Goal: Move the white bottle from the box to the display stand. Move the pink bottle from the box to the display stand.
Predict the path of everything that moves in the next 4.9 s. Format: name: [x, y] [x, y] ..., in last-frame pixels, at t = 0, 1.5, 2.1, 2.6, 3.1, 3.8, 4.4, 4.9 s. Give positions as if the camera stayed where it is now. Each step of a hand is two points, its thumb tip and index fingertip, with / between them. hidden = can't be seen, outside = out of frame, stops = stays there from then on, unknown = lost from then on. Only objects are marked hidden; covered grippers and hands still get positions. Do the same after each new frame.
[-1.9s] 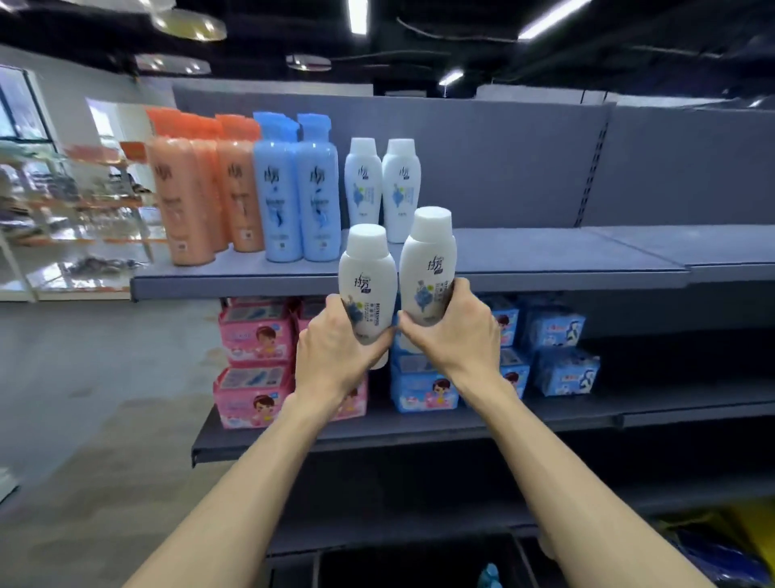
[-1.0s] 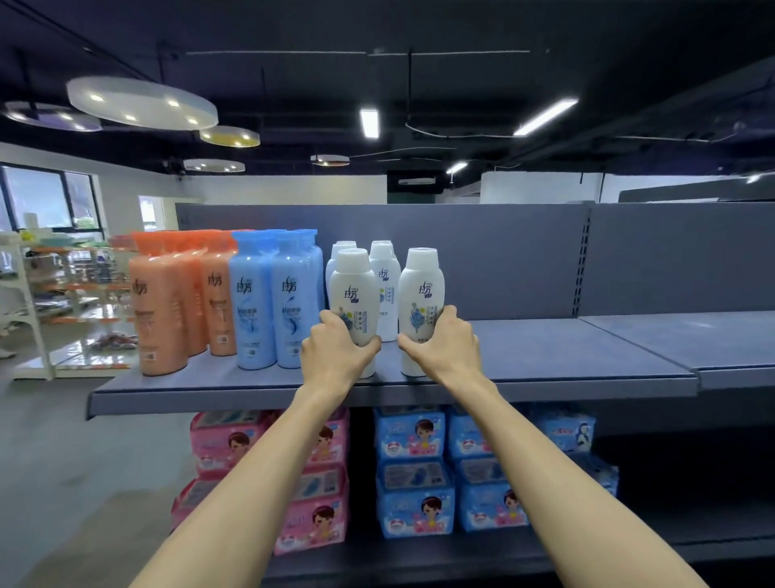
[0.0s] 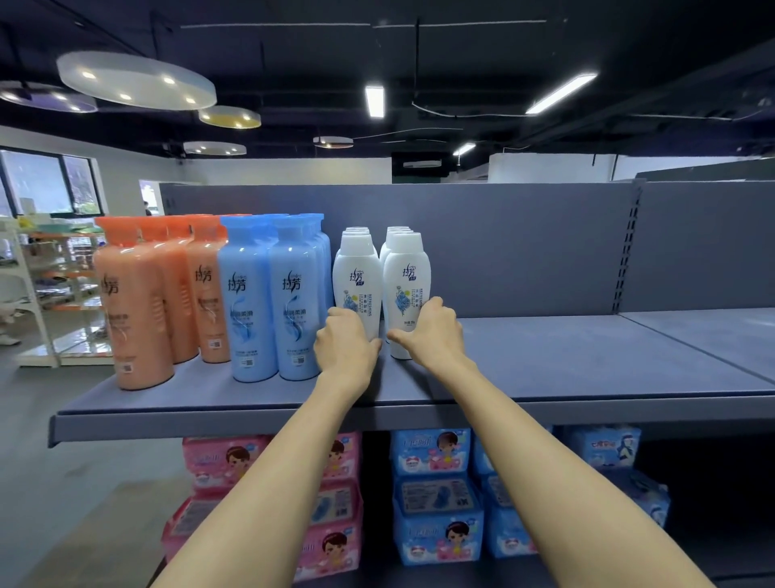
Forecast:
left hand: [379, 338]/[340, 324] [397, 390]/[372, 382] outside/[479, 577] outside outside outside outside outside
right hand: [387, 332]/[425, 314] [429, 381]/[452, 357] outside/[554, 563] outside outside outside outside outside

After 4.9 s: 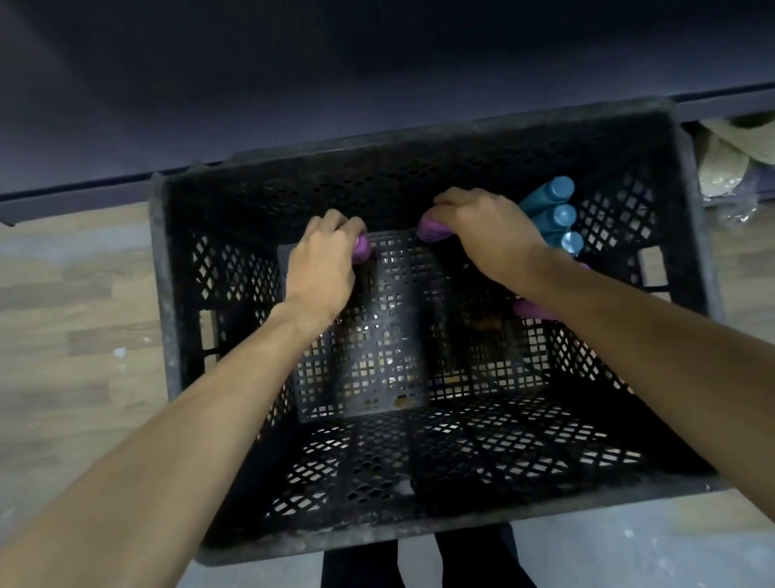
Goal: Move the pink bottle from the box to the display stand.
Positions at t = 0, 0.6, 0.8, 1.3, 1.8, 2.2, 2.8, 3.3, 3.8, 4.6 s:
pink bottle: [358, 250] [349, 243] [349, 243] [349, 235] [352, 230] [366, 230] [280, 146] hidden hidden hidden
pink bottle: [436, 227] [432, 220] [431, 220] [439, 229] [433, 219] [434, 221] [532, 116] hidden hidden hidden
left hand: [334, 257]/[355, 232] [345, 270]/[324, 250] [360, 269]/[335, 256] [375, 241]/[336, 243] [375, 245]/[339, 236] [392, 243]/[353, 236] [358, 217]/[263, 195] unknown
right hand: [474, 230]/[433, 221] [447, 237]/[465, 218] [433, 240]/[450, 216] [416, 228]/[446, 211] [408, 244]/[447, 221] [409, 242]/[447, 221] [434, 183]/[570, 131] unknown

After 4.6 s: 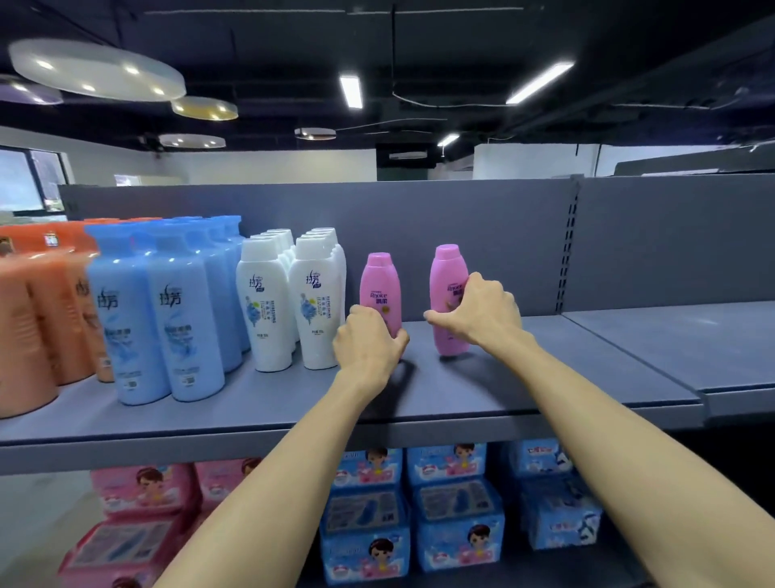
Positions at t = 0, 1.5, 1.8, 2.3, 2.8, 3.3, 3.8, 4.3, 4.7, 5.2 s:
pink bottle: [380, 297] [371, 277] [371, 277] hidden hidden hidden hidden hidden hidden hidden
pink bottle: [449, 298] [411, 290] [379, 288] [374, 284] [382, 293] stops
left hand: [399, 328]/[365, 321] [370, 323]/[368, 314] [358, 333]/[354, 328] [346, 340]/[343, 330] [336, 347]/[333, 337] [291, 403]/[282, 382] outside outside outside outside
right hand: [428, 315]/[468, 300] [396, 316]/[430, 297] [362, 314]/[398, 295] [354, 312]/[393, 294] [355, 320]/[388, 294] [318, 392]/[346, 367] outside outside outside outside

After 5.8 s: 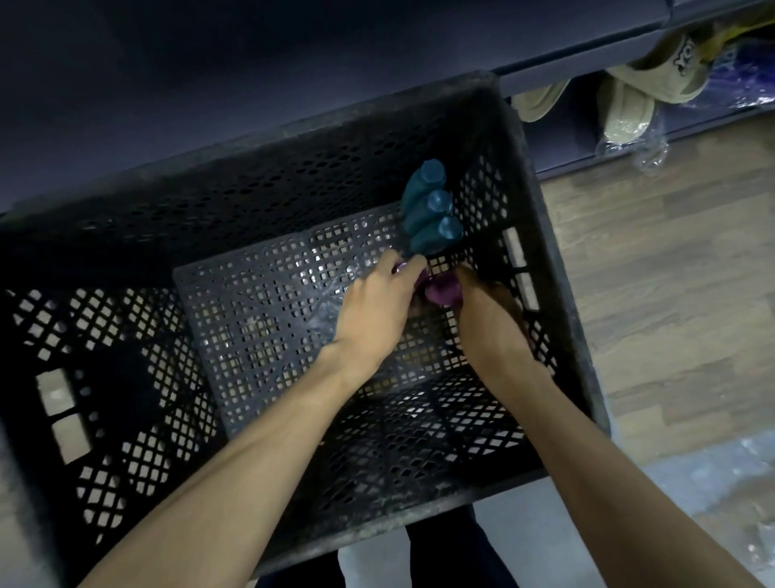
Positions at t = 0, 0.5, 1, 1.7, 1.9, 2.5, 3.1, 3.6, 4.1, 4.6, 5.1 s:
pink bottle: [414, 272] [279, 266] [259, 251] [261, 240] [260, 237] [126, 254] hidden hidden hidden hidden hidden
pink bottle: [444, 290] [350, 252] [323, 224] [332, 215] [331, 215] [261, 186] hidden hidden hidden hidden hidden
left hand: [395, 288]/[414, 263] [259, 275]/[276, 250] [236, 259]/[256, 231] [289, 248]/[253, 251] [287, 244]/[251, 247] [197, 276]/[105, 257] unknown
right hand: [447, 288]/[440, 286] [355, 254]/[350, 237] [314, 222]/[327, 200] [310, 238]/[353, 206] [309, 241]/[350, 202] [219, 247]/[297, 183] unknown

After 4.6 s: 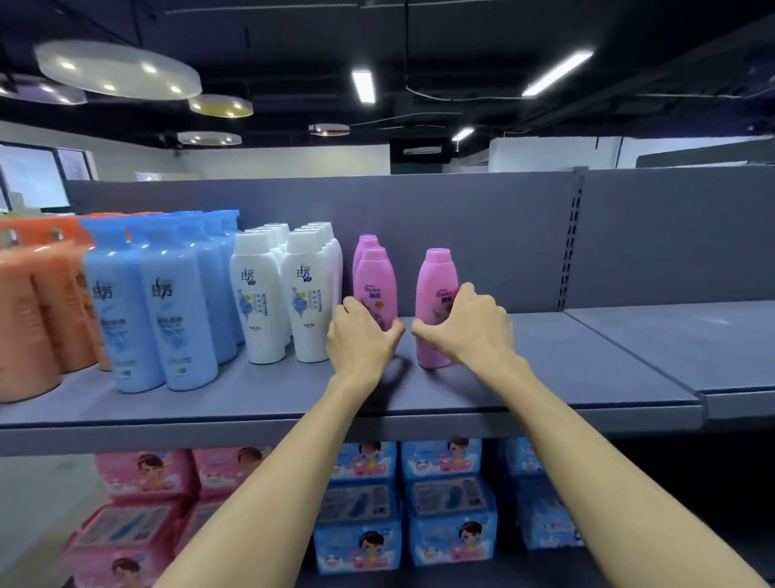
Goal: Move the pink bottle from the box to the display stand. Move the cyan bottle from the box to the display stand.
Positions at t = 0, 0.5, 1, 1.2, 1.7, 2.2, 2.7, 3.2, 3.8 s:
pink bottle: [375, 295] [372, 282] [363, 280] [363, 280] [363, 280] hidden hidden hidden hidden
pink bottle: [436, 306] [427, 297] [423, 298] [399, 298] [367, 293] [363, 293] [359, 297] [359, 297] hidden
left hand: [399, 316]/[360, 315] [393, 306]/[356, 299] [371, 326]/[352, 311] [359, 325]/[353, 316] [333, 323]/[333, 308] [318, 332]/[323, 311] [313, 355]/[307, 333] outside/[293, 544] outside
right hand: [413, 321]/[459, 309] [405, 310]/[447, 298] [407, 324]/[444, 308] [380, 325]/[422, 307] [345, 320]/[390, 302] [349, 333]/[391, 313] [337, 341]/[374, 317] outside/[365, 554] outside

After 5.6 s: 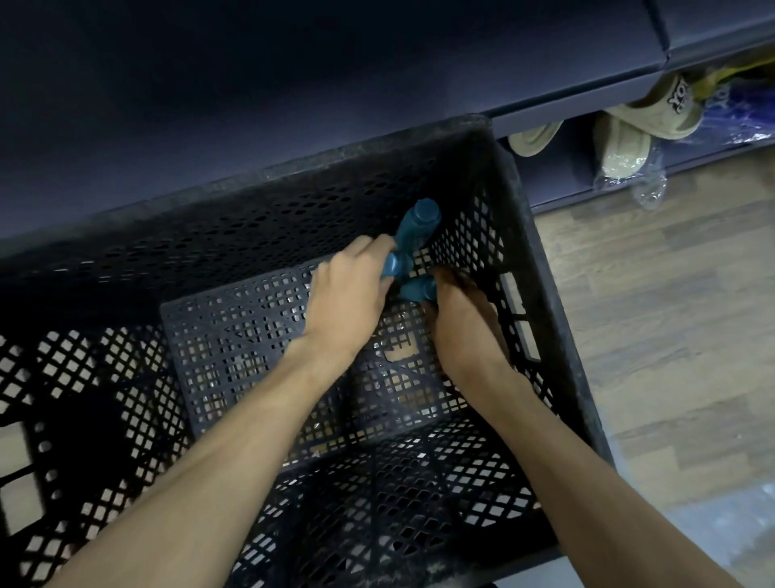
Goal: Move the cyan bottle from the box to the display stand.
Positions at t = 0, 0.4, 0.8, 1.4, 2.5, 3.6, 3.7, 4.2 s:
cyan bottle: [395, 263] [249, 288] [226, 290] [217, 281] [223, 286] hidden hidden hidden
cyan bottle: [418, 290] [323, 268] [290, 261] [273, 266] [287, 252] hidden hidden hidden
left hand: [382, 274]/[388, 248] [249, 293]/[248, 262] [218, 294]/[228, 262] [251, 286]/[212, 277] [262, 288]/[217, 281] unknown
right hand: [434, 293]/[429, 273] [342, 267]/[335, 233] [314, 265]/[320, 230] [289, 280]/[302, 252] [274, 272]/[324, 225] unknown

